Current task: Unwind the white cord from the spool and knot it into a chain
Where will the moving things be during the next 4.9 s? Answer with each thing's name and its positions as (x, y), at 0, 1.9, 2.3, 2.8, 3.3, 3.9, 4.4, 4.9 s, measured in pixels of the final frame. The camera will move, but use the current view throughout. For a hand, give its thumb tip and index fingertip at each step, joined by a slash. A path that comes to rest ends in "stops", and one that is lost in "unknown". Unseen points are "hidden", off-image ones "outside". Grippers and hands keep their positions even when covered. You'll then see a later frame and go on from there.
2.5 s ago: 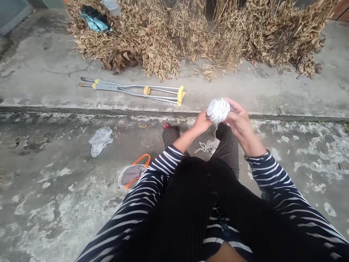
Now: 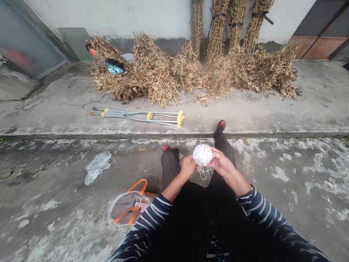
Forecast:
spool of white cord: (202, 154) (209, 138) (210, 131) (205, 135) (201, 138) (200, 141) (203, 141) (213, 126)
loose white cord with knotted chain: (203, 172) (202, 164) (201, 165) (199, 164) (199, 164) (199, 165) (200, 166) (198, 160)
left hand: (201, 158)/(200, 164) (205, 146)/(204, 148) (208, 148)/(208, 141) (206, 141)/(206, 149) (202, 144)/(203, 145) (201, 148)/(201, 150) (203, 148)/(203, 149) (206, 148)/(203, 153)
right hand: (209, 157)/(204, 147) (215, 141)/(209, 129) (216, 132)/(211, 121) (211, 135)/(206, 125) (207, 140)/(204, 128) (206, 143)/(203, 131) (208, 142)/(204, 131) (217, 128)/(215, 118)

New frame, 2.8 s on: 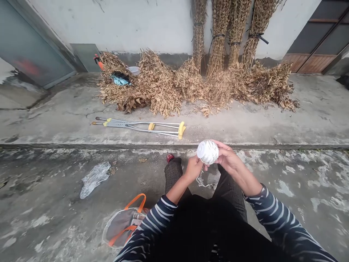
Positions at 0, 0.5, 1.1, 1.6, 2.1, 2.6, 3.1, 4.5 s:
spool of white cord: (208, 152) (204, 155) (203, 159) (206, 159) (216, 143) (207, 151) (211, 153) (210, 140)
loose white cord with knotted chain: (202, 181) (202, 181) (201, 182) (202, 183) (201, 177) (201, 175) (203, 180) (207, 166)
left hand: (208, 157)/(208, 165) (204, 160)/(205, 161) (203, 164)/(203, 166) (205, 164)/(205, 165) (208, 165)/(205, 169) (199, 156)/(197, 161) (205, 152)/(205, 158) (207, 126)/(203, 133)
right hand: (214, 153)/(208, 142) (210, 158)/(206, 145) (209, 161)/(205, 148) (211, 160)/(206, 148) (219, 146)/(217, 134) (213, 157)/(205, 148) (215, 160)/(212, 140) (216, 144)/(209, 128)

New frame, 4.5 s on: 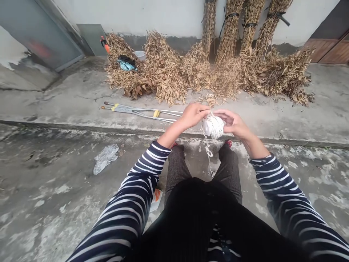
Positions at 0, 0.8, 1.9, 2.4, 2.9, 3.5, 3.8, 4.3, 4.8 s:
spool of white cord: (213, 127) (226, 111) (325, 66) (279, 93) (226, 112) (220, 120) (223, 115) (224, 111) (217, 126)
loose white cord with knotted chain: (208, 151) (207, 156) (183, 135) (181, 142) (203, 157) (197, 157) (200, 157) (200, 154) (194, 155)
left hand: (211, 113)/(207, 120) (210, 142)/(207, 149) (178, 115)/(179, 113) (180, 133)/(180, 129) (219, 120)/(222, 114) (217, 117)/(218, 122) (219, 129)/(217, 134) (216, 136)/(212, 140) (213, 119)/(209, 122)
right hand: (218, 131)/(213, 114) (229, 117)/(228, 105) (328, 82)/(343, 56) (282, 100)/(286, 79) (230, 116)/(229, 107) (227, 124)/(221, 109) (227, 118)/(226, 104) (224, 116)/(225, 103) (221, 130)/(215, 118)

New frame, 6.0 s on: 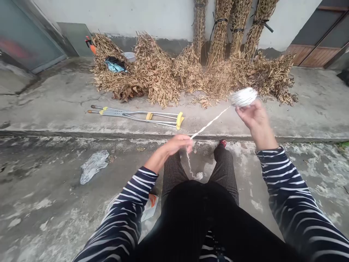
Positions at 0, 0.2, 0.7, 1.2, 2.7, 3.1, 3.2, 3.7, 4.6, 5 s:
spool of white cord: (244, 97) (265, 82) (218, 107) (222, 106) hidden (293, 61) (275, 69) (218, 108) (215, 126) (222, 119)
loose white cord with knotted chain: (189, 153) (174, 139) (203, 159) (198, 153) hidden (198, 126) (192, 134) (207, 138) (196, 152) (208, 139)
left hand: (193, 142)/(189, 147) (174, 119)/(171, 125) (216, 119)/(213, 108) (212, 126)/(212, 131) unknown
right hand: (245, 100)/(248, 95) (265, 82)/(268, 73) (220, 111)/(221, 100) (224, 110)/(223, 99) unknown

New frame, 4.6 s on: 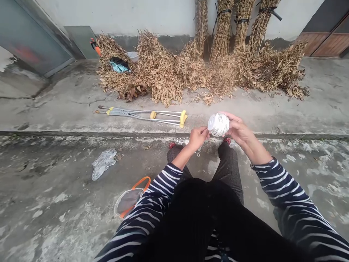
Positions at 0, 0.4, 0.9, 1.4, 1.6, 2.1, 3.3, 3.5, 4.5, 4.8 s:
spool of white cord: (218, 124) (226, 116) (219, 123) (223, 123) (214, 132) (212, 142) (211, 146) (212, 144) (224, 112) (223, 105)
loose white cord with knotted chain: (199, 151) (211, 137) (206, 136) (213, 145) (189, 144) (194, 144) (184, 143) (183, 142) (211, 130) (215, 133)
left hand: (208, 130)/(209, 136) (211, 145)/(211, 148) (209, 140)/(205, 145) (206, 156)/(203, 161) (205, 135)/(201, 139) (209, 132)/(208, 136) (208, 138)/(212, 138) (207, 134)/(211, 136) (212, 134)/(213, 137) (214, 142)/(215, 146)
right hand: (225, 126)/(218, 114) (228, 120)/(228, 106) (222, 129)/(217, 118) (226, 128)/(225, 117) (218, 138)/(213, 125) (216, 147)/(213, 133) (215, 151)/(211, 138) (216, 151)/(212, 136) (223, 114)/(226, 99) (216, 112)/(226, 97)

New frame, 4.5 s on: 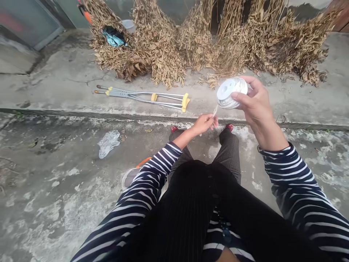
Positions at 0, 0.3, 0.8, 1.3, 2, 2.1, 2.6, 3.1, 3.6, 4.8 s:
spool of white cord: (232, 92) (232, 85) (219, 114) (215, 120) (223, 113) (222, 114) (227, 117) (222, 128) (219, 131) (222, 119)
loose white cord with knotted chain: (215, 114) (219, 117) (191, 127) (195, 130) (201, 129) (201, 128) (182, 133) (184, 125) (197, 140) (214, 127)
left hand: (215, 118)/(217, 122) (218, 127)/(218, 131) (210, 113)/(205, 120) (210, 108)/(206, 113) (193, 134)/(189, 142) (196, 133)/(192, 142) (170, 113)/(170, 119) (182, 101)/(183, 102) (206, 126)/(205, 127) (214, 126)/(209, 131)
right hand: (231, 94)/(235, 77) (223, 93)/(236, 75) (214, 117)/(221, 107) (212, 120)/(217, 112) (224, 107)/(225, 108) (221, 111)/(225, 108) (221, 119)/(228, 113) (222, 130)/(221, 119) (218, 130)/(218, 121) (215, 126)/(221, 112)

